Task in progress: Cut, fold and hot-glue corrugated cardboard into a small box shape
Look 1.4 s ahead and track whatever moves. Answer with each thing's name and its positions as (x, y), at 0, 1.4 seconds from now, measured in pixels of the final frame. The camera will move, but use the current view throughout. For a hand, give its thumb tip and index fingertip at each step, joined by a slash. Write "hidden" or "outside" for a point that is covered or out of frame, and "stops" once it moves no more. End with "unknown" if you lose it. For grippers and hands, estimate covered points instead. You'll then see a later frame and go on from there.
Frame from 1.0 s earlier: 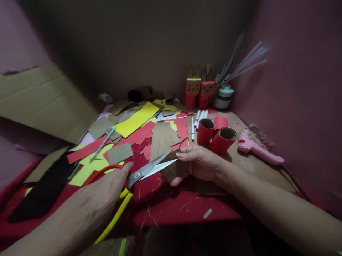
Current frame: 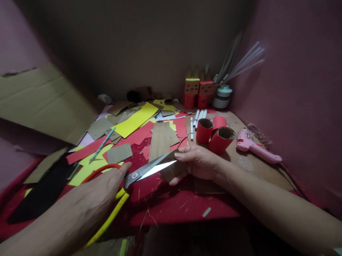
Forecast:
right hand: (173, 157)/(166, 161) (174, 165)/(166, 161)

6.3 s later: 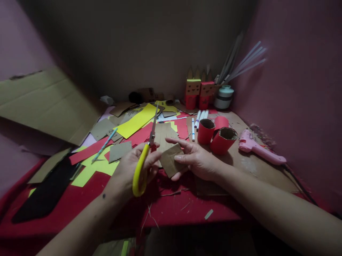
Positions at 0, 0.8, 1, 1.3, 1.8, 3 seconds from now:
scissors with red and yellow handles: (149, 148) (148, 146) (143, 148) (136, 155) (147, 153) (145, 152)
left hand: (164, 153)/(158, 149) (166, 153)/(158, 147) (158, 151)/(150, 146) (158, 167)/(146, 152) (169, 160)/(155, 147) (162, 154)/(161, 156)
right hand: (174, 160)/(166, 139) (169, 162)/(168, 156) (171, 157)/(167, 150) (174, 156)/(174, 147) (173, 159)/(171, 147) (172, 167)/(173, 153)

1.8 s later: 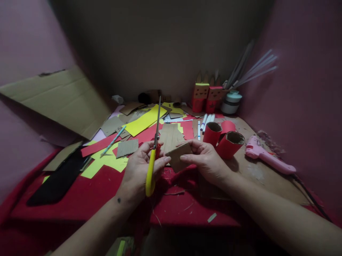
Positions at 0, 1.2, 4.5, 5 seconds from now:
small creased corrugated cardboard piece: (180, 157) (179, 164) (183, 166) (182, 162)
left hand: (175, 158)/(162, 146) (168, 153)/(167, 155) unknown
right hand: (180, 158)/(178, 147) (178, 165)/(180, 152) (178, 166)/(175, 160) (179, 162)/(177, 156)

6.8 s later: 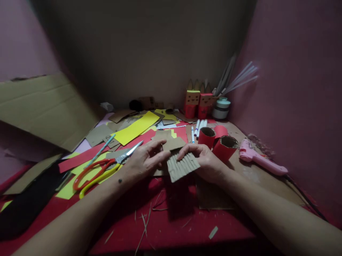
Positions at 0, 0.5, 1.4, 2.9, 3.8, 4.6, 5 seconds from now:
small creased corrugated cardboard piece: (183, 166) (178, 152) (184, 162) (185, 158) (182, 153) (182, 156) (179, 161)
small corrugated cardboard rectangle: (170, 143) (164, 137) (181, 152) hidden hidden hidden hidden
left hand: (170, 152)/(168, 144) (156, 136)/(161, 141) (170, 156)/(177, 157) (178, 170)/(188, 157) (180, 154)/(180, 169) (177, 168)/(178, 171) (173, 156)/(170, 167)
right hand: (181, 166)/(180, 159) (179, 152)/(181, 149) (180, 150)/(183, 152) (181, 156)/(180, 146) (183, 151)/(181, 134) (171, 164)/(170, 169) (168, 176)/(167, 175)

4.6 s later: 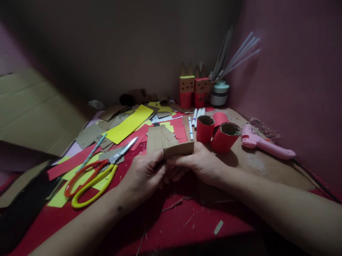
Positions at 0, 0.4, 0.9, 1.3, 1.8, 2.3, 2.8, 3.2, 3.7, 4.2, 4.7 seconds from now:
small creased corrugated cardboard piece: (178, 150) (176, 157) (175, 159) (173, 163) (171, 153) (169, 153) (173, 145) (174, 149) (171, 159) (173, 149) (173, 150)
left hand: (174, 164)/(175, 167) (168, 152)/(166, 164) (174, 157)/(169, 168) (177, 151)/(170, 166) (176, 134)/(172, 144) (176, 145)/(164, 156) (173, 144)/(161, 160) (166, 137)/(162, 157) (169, 139)/(167, 157) (168, 141)/(153, 158) (163, 138)/(147, 155)
right hand: (166, 161)/(166, 165) (164, 174)/(163, 173) (164, 177)/(163, 180) (163, 182)/(165, 188) (168, 160)/(166, 173) (175, 139)/(170, 173) (173, 150)/(169, 161) (171, 153)/(171, 167) (169, 163)/(176, 179) (173, 155)/(175, 168) (174, 157)/(178, 172)

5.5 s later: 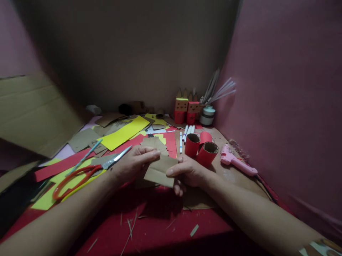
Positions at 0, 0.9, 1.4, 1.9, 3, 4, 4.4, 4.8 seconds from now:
small creased corrugated cardboard piece: (162, 171) (164, 154) (155, 166) (152, 165) (157, 160) (129, 153) (119, 150) (124, 150)
small corrugated cardboard rectangle: hidden hidden (152, 181) hidden (135, 148) (117, 137) (110, 133) (113, 135)
long brown cardboard strip: (149, 156) (149, 156) (149, 156) (149, 156) (149, 156) (149, 156) (139, 153) (143, 162)
left hand: (161, 154)/(149, 166) (162, 155)/(150, 166) (156, 149)/(157, 145) (154, 181)/(157, 157) (150, 156)/(151, 158) unknown
right hand: (167, 175)/(167, 183) (167, 161)/(167, 177) (165, 160)/(163, 154) (160, 173)/(161, 158) (157, 176)/(166, 155) (153, 164)/(155, 155) (147, 162)/(147, 146) (157, 164)/(146, 151)

